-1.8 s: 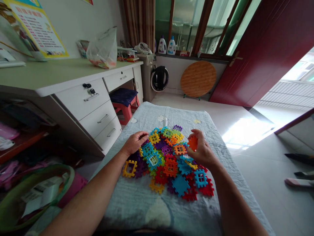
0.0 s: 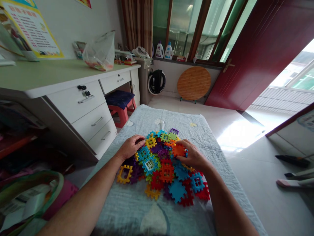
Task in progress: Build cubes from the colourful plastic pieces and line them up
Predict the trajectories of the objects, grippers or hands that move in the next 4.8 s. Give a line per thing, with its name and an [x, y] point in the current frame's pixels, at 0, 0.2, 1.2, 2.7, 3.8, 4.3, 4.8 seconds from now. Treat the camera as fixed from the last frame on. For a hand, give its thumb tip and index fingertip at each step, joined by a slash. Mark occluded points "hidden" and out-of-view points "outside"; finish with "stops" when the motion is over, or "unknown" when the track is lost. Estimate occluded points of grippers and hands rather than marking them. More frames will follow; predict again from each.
orange plastic tile stack: [179, 151] [189, 140] [196, 135] [201, 132] stops
purple plastic window tile: [174, 132] [174, 132] [174, 132] [174, 132] [174, 130] [173, 138] [169, 145]
left hand: [145, 141]/[146, 140] [145, 141]/[146, 139] [146, 141]/[147, 139] [146, 127]/[146, 128] [147, 129]/[147, 130] stops
right hand: [180, 155]/[176, 143] [189, 146]/[188, 135] [195, 140]/[194, 133] [201, 137]/[198, 129] [180, 134]/[174, 129] [177, 140]/[173, 138] [170, 145]/[168, 137]

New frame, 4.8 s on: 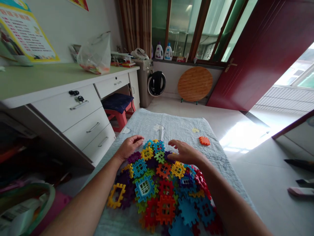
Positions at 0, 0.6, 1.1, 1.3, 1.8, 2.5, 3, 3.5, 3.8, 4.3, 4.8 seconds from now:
green plastic window tile stack: [160, 157] [160, 157] [162, 161] [167, 157] [170, 161] [176, 154] [190, 146] [189, 147] [198, 135] [193, 139] [193, 138]
purple plastic window tile: [169, 157] [175, 176] stops
right hand: [170, 158]/[168, 147] [175, 166]/[171, 172] [169, 168]/[155, 156] [174, 162]/[162, 150] [176, 170]/[163, 155] [179, 160]/[173, 150] [189, 153]/[187, 142] [190, 153]/[187, 144] [198, 141]/[195, 132] [196, 144]/[194, 132] [196, 144]/[193, 134]

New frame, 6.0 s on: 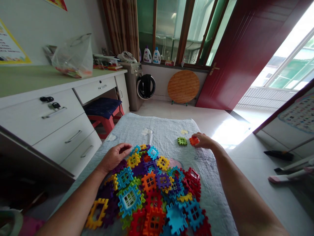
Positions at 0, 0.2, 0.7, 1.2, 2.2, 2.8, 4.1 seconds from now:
blue plastic window tile stack: [153, 153] [153, 153] [153, 153] [153, 153] [168, 158] [169, 158] [170, 160]
left hand: [132, 150]/[132, 147] [132, 150]/[132, 148] [132, 150]/[132, 148] [136, 154]/[140, 147] [136, 150]/[140, 148] [137, 152]/[141, 153] [135, 153]/[136, 150]
right hand: [195, 146]/[192, 139] [194, 145]/[190, 135] [184, 145]/[181, 138] [167, 151]/[162, 140] [171, 159]/[167, 158] [169, 163]/[167, 153] [173, 162]/[173, 158]

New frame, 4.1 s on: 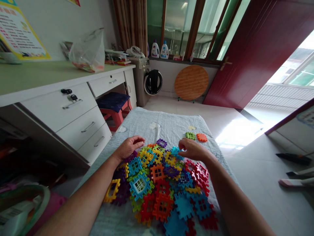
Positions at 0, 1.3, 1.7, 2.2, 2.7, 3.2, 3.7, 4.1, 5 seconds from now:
blue plastic window tile stack: [177, 153] [178, 147] [180, 134] stops
purple plastic window tile stack: [161, 143] [161, 143] [161, 143] [161, 143] [161, 143] [161, 143] [161, 143] [161, 143] [170, 147]
left hand: [144, 143]/[145, 141] [145, 144]/[146, 142] [145, 144]/[146, 142] [145, 144]/[146, 142] [145, 144]/[145, 142] [145, 144]/[146, 142] [145, 144]/[146, 142] [145, 144]/[145, 142] [148, 148]/[150, 147]
right hand: [180, 155]/[181, 151] [180, 153]/[175, 141] [181, 139]/[177, 131] [182, 137]/[180, 129] [181, 139]/[179, 132] [192, 140]/[188, 132] [192, 140]/[187, 131] [179, 139]/[177, 132] [175, 147]/[168, 146]

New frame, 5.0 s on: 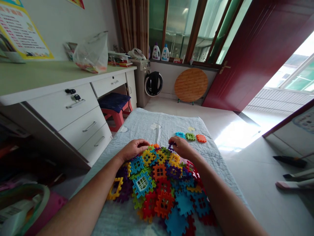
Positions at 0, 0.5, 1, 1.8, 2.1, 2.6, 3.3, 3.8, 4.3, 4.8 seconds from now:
purple plastic window tile stack: [171, 147] [176, 154] [174, 157] [177, 155] [177, 153] [178, 145] [170, 135] stops
right hand: [176, 147]/[169, 146] [176, 160]/[174, 154] [173, 185]/[170, 170] [178, 163]/[173, 152] [177, 161]/[175, 153] [178, 149]/[175, 141] [169, 133]/[168, 127] [169, 139]/[167, 132] [168, 138]/[167, 132] [177, 134]/[176, 127]

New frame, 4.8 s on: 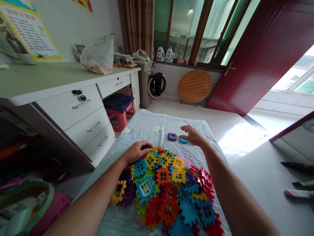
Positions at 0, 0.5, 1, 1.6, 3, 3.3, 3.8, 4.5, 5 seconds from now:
red plastic frame tile: hidden [205, 183] [205, 183] [205, 183] [204, 177] [202, 174] [202, 158] [201, 158] [201, 154]
right hand: [180, 137]/[180, 130] [193, 162]/[189, 159] [190, 161]/[188, 159] [193, 160]/[188, 158] [208, 181]/[206, 174] [205, 186]/[203, 175] [199, 162]/[200, 153] [198, 161]/[199, 156] [200, 159]/[198, 154]

